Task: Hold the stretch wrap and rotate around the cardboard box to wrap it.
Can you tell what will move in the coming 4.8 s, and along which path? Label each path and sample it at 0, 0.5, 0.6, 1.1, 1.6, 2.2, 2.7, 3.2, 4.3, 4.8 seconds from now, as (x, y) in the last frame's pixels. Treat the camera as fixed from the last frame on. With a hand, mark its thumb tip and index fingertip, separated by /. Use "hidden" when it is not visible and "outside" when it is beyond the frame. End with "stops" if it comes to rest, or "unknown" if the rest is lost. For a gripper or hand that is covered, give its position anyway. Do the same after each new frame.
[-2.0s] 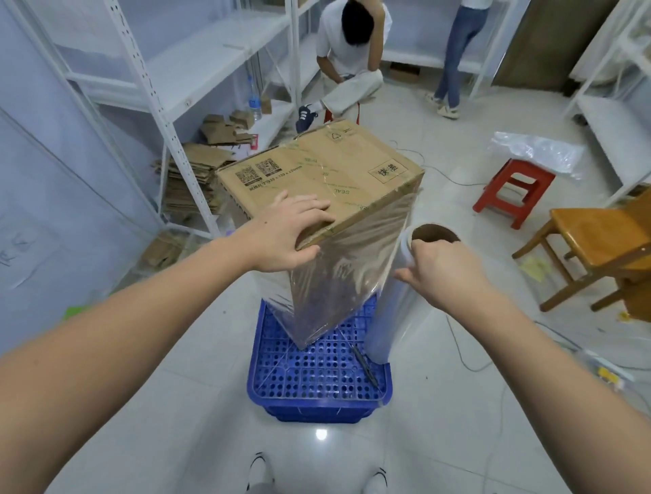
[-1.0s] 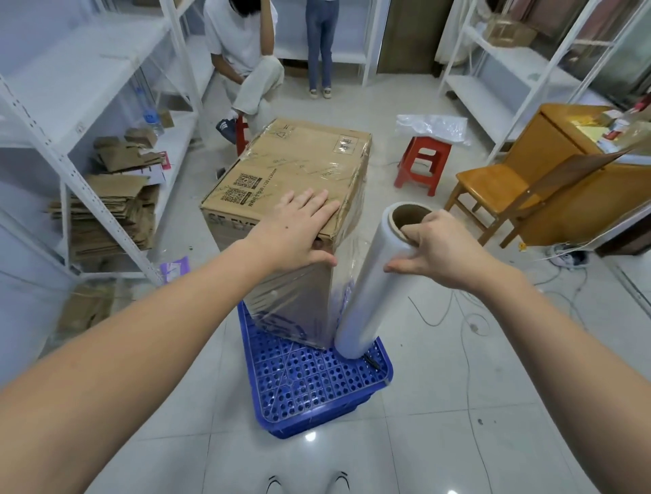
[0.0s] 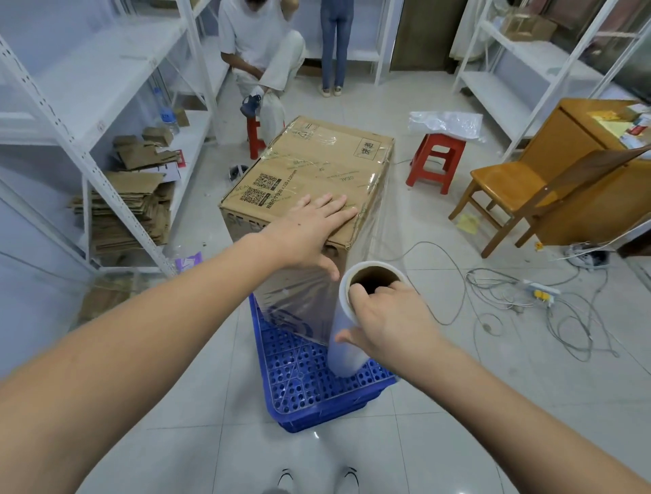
roll of clear stretch wrap: (354, 321) (343, 310) (331, 314) (276, 333) (276, 337) (282, 344) (282, 340) (256, 317) (211, 333) (198, 330)
tall cardboard box: (308, 224) (295, 215) (298, 217) (301, 222) (299, 221) (308, 225) (301, 224) (286, 216) (274, 229) (267, 229)
left hand: (338, 277)/(354, 204) (326, 252)/(350, 204) (331, 253)/(354, 205) (337, 262)/(359, 212) (335, 256)/(356, 207) (350, 263)/(368, 208) (250, 260)/(304, 207) (244, 249)/(286, 216) (252, 289)/(296, 249) (247, 289)/(298, 250)
right hand: (338, 336)/(366, 310) (339, 315)/(373, 311) (328, 319)/(363, 316) (278, 354)/(289, 338) (256, 344)/(276, 346) (286, 372)/(286, 352) (288, 336)/(297, 327) (255, 313)/(265, 320) (213, 343)/(220, 347) (213, 313)/(218, 324)

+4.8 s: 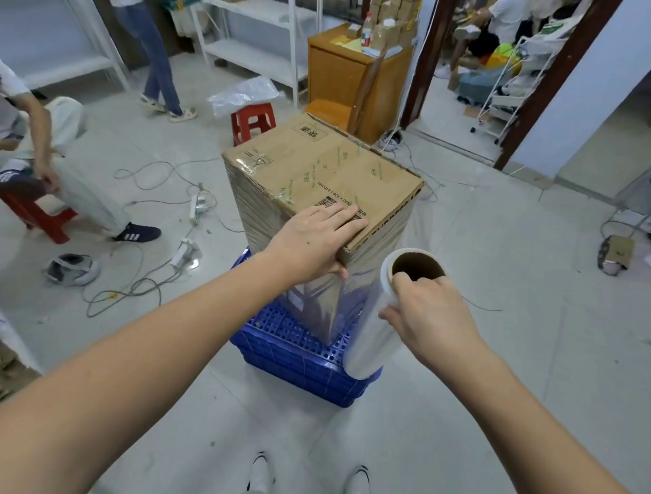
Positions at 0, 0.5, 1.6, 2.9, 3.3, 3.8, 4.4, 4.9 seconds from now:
roll of clear stretch wrap: (384, 314) (362, 311) (343, 330) (250, 296) (249, 299) (227, 275) (192, 247) (208, 250)
tall cardboard box: (321, 222) (299, 216) (300, 218) (295, 208) (288, 212) (282, 207) stops
left hand: (348, 276)/(364, 215) (344, 263)/(366, 218) (354, 260)/(377, 209) (334, 244)/(375, 208) (273, 221)/(317, 178) (259, 199)/(295, 172) (267, 199)/(296, 177) (267, 198)/(296, 174)
right hand: (377, 296)/(399, 291) (357, 281)/(387, 296) (360, 331)/(357, 320) (247, 312)/(262, 313) (243, 315)/(260, 306) (232, 260)/(244, 279) (199, 249)/(196, 255) (209, 229)/(226, 244)

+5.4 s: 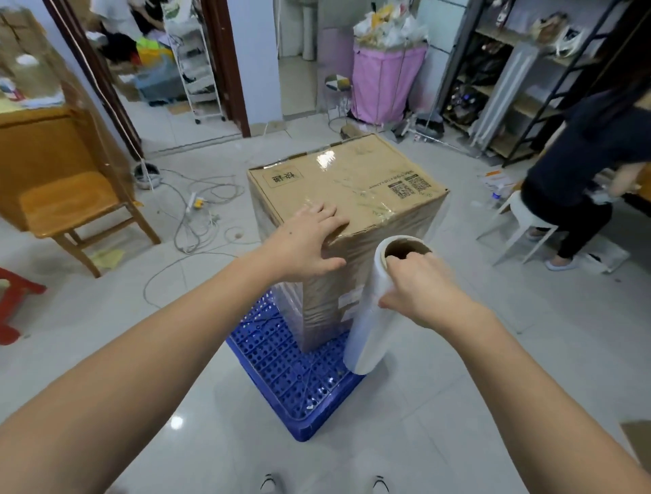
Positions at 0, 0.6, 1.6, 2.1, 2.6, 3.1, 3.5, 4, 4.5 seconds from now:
roll of clear stretch wrap: (379, 306) (348, 312) (296, 320) (278, 336) (281, 336) (256, 309) (251, 311) (200, 318) (205, 329)
tall cardboard box: (341, 234) (321, 234) (321, 233) (318, 235) (321, 231) (306, 225) (294, 222) (290, 237) (288, 240)
left hand: (346, 259)/(348, 211) (308, 276)/(339, 219) (321, 272)/(349, 221) (317, 276)/(347, 223) (308, 279)/(344, 224) (270, 223)/(309, 178) (271, 223)/(308, 181) (274, 244)/(307, 196) (274, 249)/(305, 199)
right hand: (378, 288)/(399, 281) (344, 294)/(386, 300) (294, 324)/(329, 320) (289, 351)/(295, 336) (262, 338)/(283, 325) (231, 297)/(268, 305) (242, 281)/(270, 307) (196, 327)/(201, 336) (203, 325)/(222, 318)

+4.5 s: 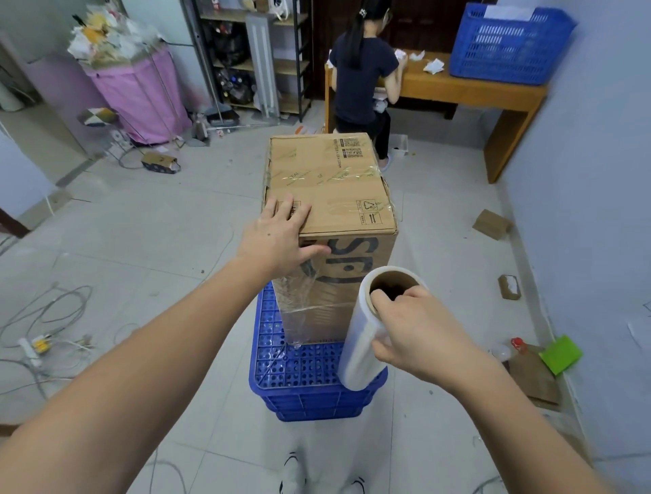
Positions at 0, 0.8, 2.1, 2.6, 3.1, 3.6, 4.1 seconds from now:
roll of clear stretch wrap: (370, 328) (342, 323) (277, 336) (272, 322) (262, 304) (221, 298) (226, 305)
tall cardboard box: (328, 234) (303, 233) (303, 239) (288, 228) (285, 215) stops
left hand: (331, 246)/(306, 198) (271, 270)/(298, 210) (287, 275)/(311, 223) (283, 276)/(309, 222) (276, 272)/(312, 231) stops
right hand: (365, 327)/(372, 309) (336, 292)/(367, 298) (262, 312)/(295, 320) (266, 297)/(293, 312) (270, 287)/(279, 306) (224, 303)/(227, 307) (210, 301)/(238, 311)

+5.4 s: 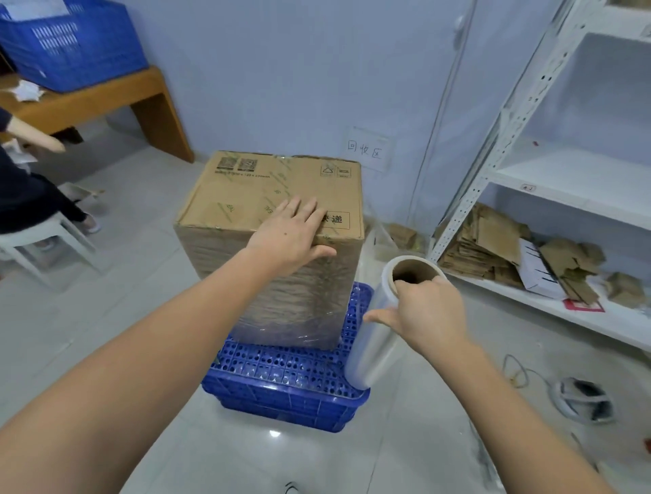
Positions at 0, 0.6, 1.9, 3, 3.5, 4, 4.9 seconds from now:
roll of clear stretch wrap: (381, 324) (365, 356) (340, 352) (259, 377) (252, 374) (243, 369) (180, 355)
tall cardboard box: (277, 244) (294, 249) (274, 248) (275, 253) (260, 247) (243, 238) (233, 246)
left hand: (335, 247)/(321, 202) (358, 244)/(332, 204) (293, 249)/(313, 215) (294, 250)/(313, 217) (292, 250)/(311, 216) (278, 251)/(300, 230) (227, 288)/(266, 249)
right hand: (359, 314)/(407, 309) (367, 380)/(393, 358) (329, 326)/(370, 346) (250, 420)/(255, 395) (242, 359)/(272, 381) (237, 329)/(283, 356) (187, 347)/(205, 371)

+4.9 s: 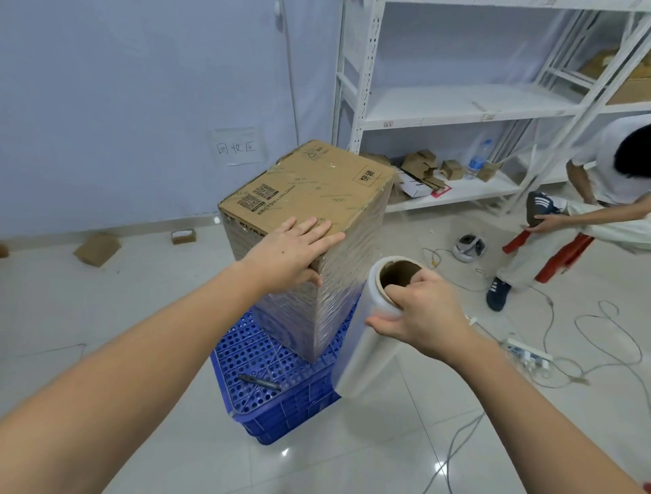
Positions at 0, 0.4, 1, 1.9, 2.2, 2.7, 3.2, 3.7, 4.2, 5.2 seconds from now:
roll of clear stretch wrap: (370, 326) (336, 336) (350, 349) (333, 336) (327, 339) (272, 364) (249, 361) (231, 350) (224, 341) (159, 326)
tall cardboard box: (307, 244) (308, 245) (307, 251) (282, 240) (280, 242) (280, 242) (282, 240) (274, 236) (258, 228) (262, 233)
left hand: (325, 279)/(341, 228) (323, 281)/(342, 231) (321, 285)/(338, 230) (312, 278)/(337, 228) (312, 281)/(337, 230) (315, 280)/(339, 231) (313, 281)/(338, 230) (299, 278)/(330, 226) (252, 243)/(288, 217) (262, 242)/(293, 218)
right hand: (368, 318)/(407, 313) (332, 348)/(356, 337) (335, 352)/(365, 341) (331, 333)/(349, 338) (318, 318)/(351, 335) (265, 376)/(293, 378) (241, 384)/(270, 377) (227, 340)/(257, 344) (238, 322)/(247, 354) (156, 341)/(154, 341)

